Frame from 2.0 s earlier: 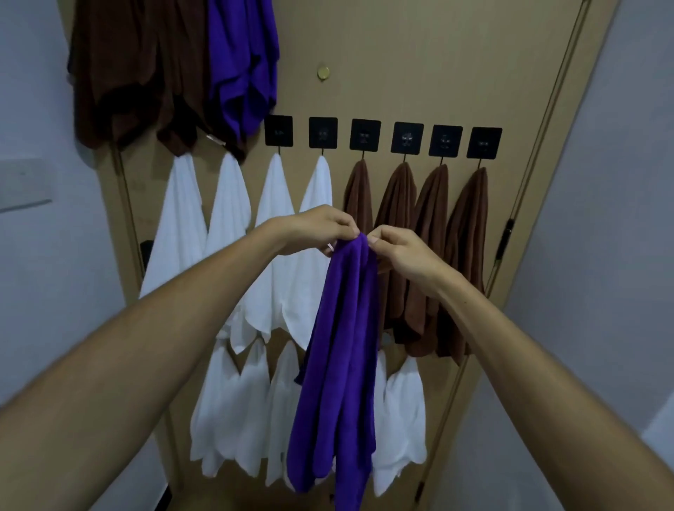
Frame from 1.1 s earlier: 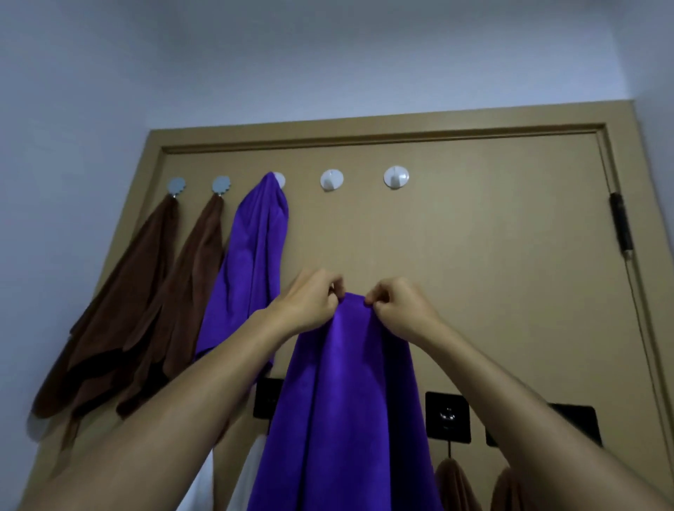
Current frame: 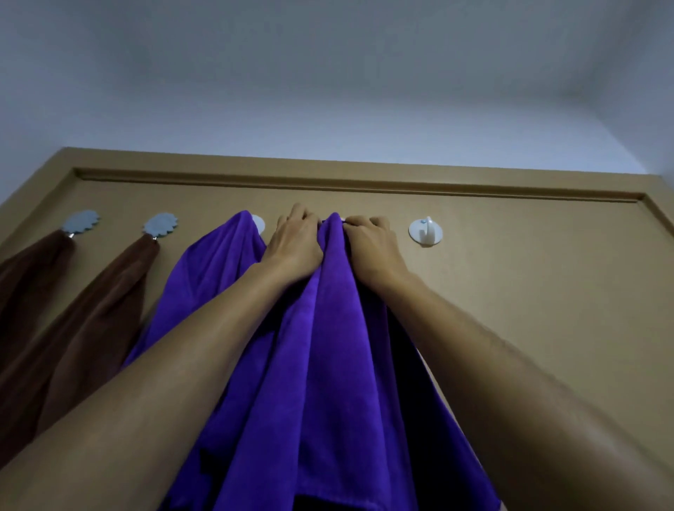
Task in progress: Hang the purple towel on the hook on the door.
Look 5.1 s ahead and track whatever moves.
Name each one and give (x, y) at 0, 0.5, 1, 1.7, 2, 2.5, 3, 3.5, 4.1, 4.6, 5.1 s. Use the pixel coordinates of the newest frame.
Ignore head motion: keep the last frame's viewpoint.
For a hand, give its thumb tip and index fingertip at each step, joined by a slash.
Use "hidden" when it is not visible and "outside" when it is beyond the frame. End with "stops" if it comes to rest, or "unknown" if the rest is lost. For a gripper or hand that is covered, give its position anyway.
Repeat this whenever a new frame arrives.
purple towel: (342, 390) (331, 444) (330, 460) (334, 413) stops
left hand: (308, 232)/(317, 223) (318, 270)/(331, 259) (304, 459)/(298, 379) unknown
right hand: (342, 239)/(336, 230) (338, 275)/(330, 272) (344, 486)/(347, 400) unknown

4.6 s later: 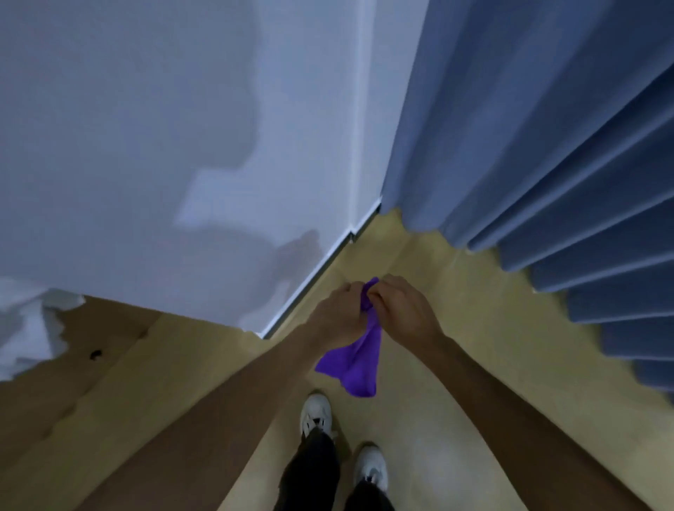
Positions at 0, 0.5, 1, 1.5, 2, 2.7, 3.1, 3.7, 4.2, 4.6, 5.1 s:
purple towel: (358, 353) (356, 242) hidden hidden hidden hidden hidden hidden hidden hidden hidden

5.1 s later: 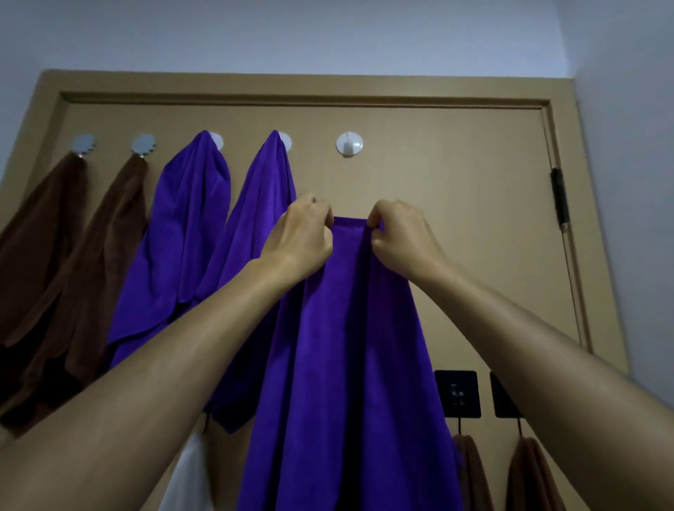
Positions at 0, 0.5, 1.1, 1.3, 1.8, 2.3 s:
purple towel: (350, 379) (358, 285) (361, 276) (358, 281) (343, 292) (343, 297)
left hand: (318, 220)/(326, 221) (325, 161)/(331, 140) (331, 151)/(333, 143) (336, 142)/(339, 148) (339, 183)/(341, 152) (343, 227)/(339, 197)
right hand: (388, 229)/(372, 225) (365, 168)/(368, 149) (362, 155)/(366, 151) (356, 149)/(356, 156) (345, 181)/(349, 155) (346, 228)/(357, 199)

